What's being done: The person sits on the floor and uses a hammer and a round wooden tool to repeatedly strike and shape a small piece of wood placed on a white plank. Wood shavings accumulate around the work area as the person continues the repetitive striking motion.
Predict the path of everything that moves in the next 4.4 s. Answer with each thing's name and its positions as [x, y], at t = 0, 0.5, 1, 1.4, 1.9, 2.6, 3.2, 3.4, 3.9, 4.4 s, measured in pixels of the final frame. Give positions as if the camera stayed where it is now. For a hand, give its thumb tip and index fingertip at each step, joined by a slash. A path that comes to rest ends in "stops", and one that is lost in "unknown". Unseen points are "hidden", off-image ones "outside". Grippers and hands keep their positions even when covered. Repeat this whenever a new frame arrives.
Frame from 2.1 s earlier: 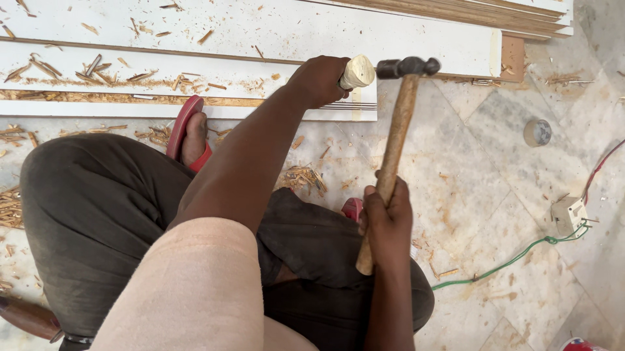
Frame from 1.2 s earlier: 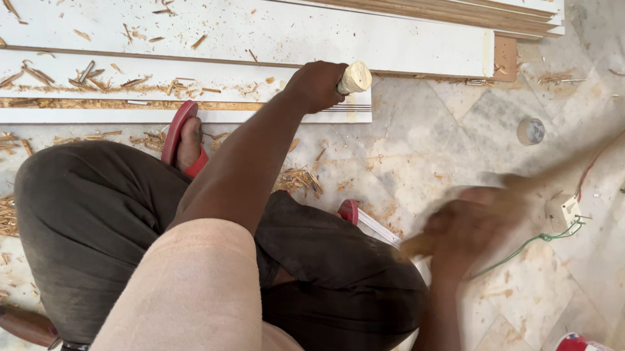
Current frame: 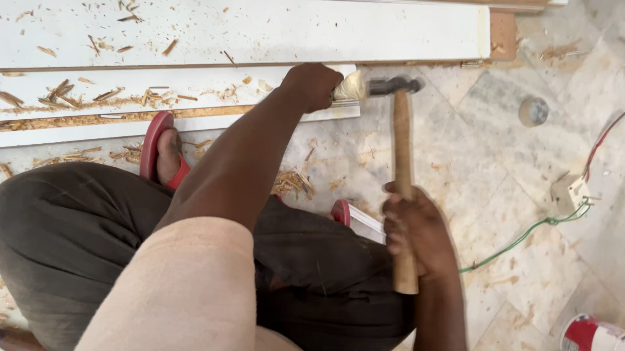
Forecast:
ball-peen hammer with wooden handle: [403, 171] [390, 173] [385, 164] [394, 157] [516, 157] [377, 160] [415, 154] [404, 150] [405, 145] [396, 143]
chisel with round cream-colored handle cap: [346, 88] [340, 91] [338, 91] [337, 93] [335, 95] [332, 95] [330, 60] [333, 74] [329, 70] [321, 66]
left hand: [324, 98]/[331, 91] [318, 100]/[329, 94] [313, 99]/[320, 95] [313, 99]/[323, 93] [310, 101]/[320, 97] [307, 99]/[311, 95] [316, 81]/[320, 62] [315, 89]/[323, 76] [314, 87]/[326, 64] [310, 83]/[321, 61]
right hand: [393, 197]/[386, 189] [379, 191]/[376, 189] [373, 184]/[371, 181] [377, 178]/[374, 175] [473, 164]/[473, 166] [362, 186]/[363, 177] [397, 170]/[397, 170] [387, 167]/[387, 167] [385, 166]/[388, 162] [376, 166]/[379, 162]

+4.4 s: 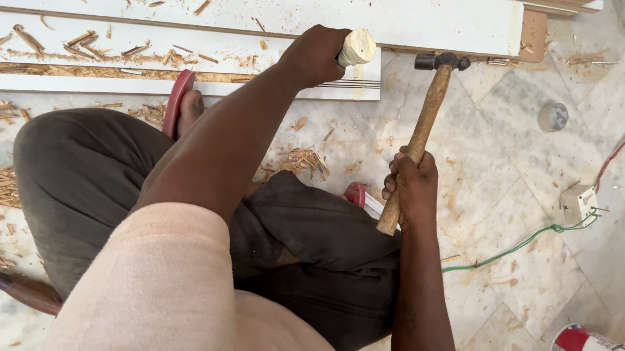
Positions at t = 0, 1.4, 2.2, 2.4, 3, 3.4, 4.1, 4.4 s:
ball-peen hammer with wooden handle: [421, 134] [411, 127] [434, 131] [421, 142] [409, 146] [425, 138] [394, 151] [443, 148]
chisel with round cream-colored handle cap: [352, 51] [348, 51] [352, 62] [355, 64] [355, 66] [356, 65] [350, 79] [350, 80]
left hand: [338, 67]/[353, 46] [338, 69]/[345, 52] [338, 77]/[351, 55] [339, 79]/[349, 61] [338, 79]/[344, 66] [338, 82]/[343, 72] [330, 87]/[337, 81] [330, 89]/[335, 81]
right hand: [399, 155]/[401, 151] [390, 154]/[393, 146] [400, 178]/[405, 160] [377, 189]/[388, 176] [387, 190]/[391, 175] [403, 172]/[402, 160] [378, 174]/[376, 168] [413, 168]/[417, 162]

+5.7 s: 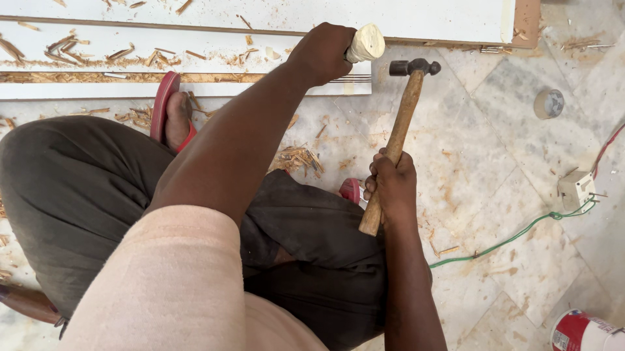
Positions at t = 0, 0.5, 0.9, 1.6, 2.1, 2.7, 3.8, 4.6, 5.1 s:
ball-peen hammer with wooden handle: [397, 137] [394, 137] [393, 136] [419, 124] [619, 238] [584, 162] [585, 172] [398, 143] [412, 149]
chisel with round cream-colored handle cap: [360, 48] [364, 47] [362, 41] [363, 47] [363, 50] [366, 58] [367, 71] [356, 58] [361, 69]
left hand: [346, 65]/[354, 51] [351, 62]/[357, 49] [349, 57]/[355, 43] [351, 64]/[356, 49] [351, 68]/[356, 52] [351, 73]/[358, 58] [348, 80]/[352, 73] [342, 74]/[351, 57] [343, 77]/[348, 69]
right hand: [377, 156]/[380, 154] [374, 157]/[376, 153] [374, 157]/[375, 153] [391, 164]/[396, 152] [569, 202]/[564, 202] [535, 159]/[549, 154] [550, 179]/[549, 172] [382, 173]/[383, 164] [395, 174]/[395, 168]

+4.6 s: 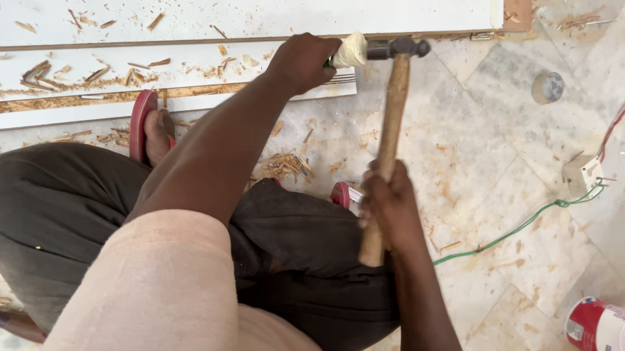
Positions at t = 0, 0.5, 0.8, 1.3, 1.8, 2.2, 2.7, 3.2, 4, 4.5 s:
ball-peen hammer with wooden handle: [389, 142] [404, 147] [493, 131] [449, 137] [388, 143] [446, 140] [418, 149] [410, 143] [403, 134] [394, 133]
chisel with round cream-colored handle cap: [344, 55] [351, 65] [354, 63] [351, 67] [340, 68] [330, 67] [337, 48] [336, 45] [335, 48] [333, 50]
left hand: [331, 72]/[339, 54] [332, 74]/[337, 66] [335, 76]/[337, 67] [331, 76]/[335, 69] [320, 75]/[328, 70] [305, 79]/[310, 69] [324, 68]/[332, 48] [323, 62]/[331, 46] [324, 67]/[331, 49] [323, 68]/[331, 48]
right hand: [373, 175]/[374, 164] [387, 174]/[388, 168] [437, 166]/[440, 157] [416, 156]/[420, 153] [386, 164]/[389, 161] [419, 161]/[418, 158] [392, 173]/[393, 167] [385, 171]/[387, 165] [377, 173]/[379, 162] [371, 172]/[374, 162]

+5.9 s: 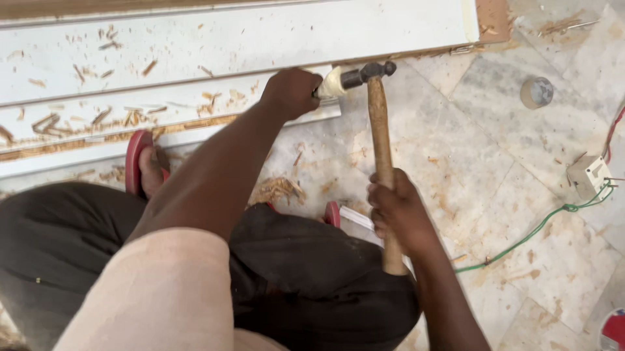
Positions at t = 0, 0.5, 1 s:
ball-peen hammer with wooden handle: [383, 158] [402, 134] [437, 120]
right hand: [368, 186]/[370, 180] [388, 167]/[388, 161] [403, 156]/[406, 151]

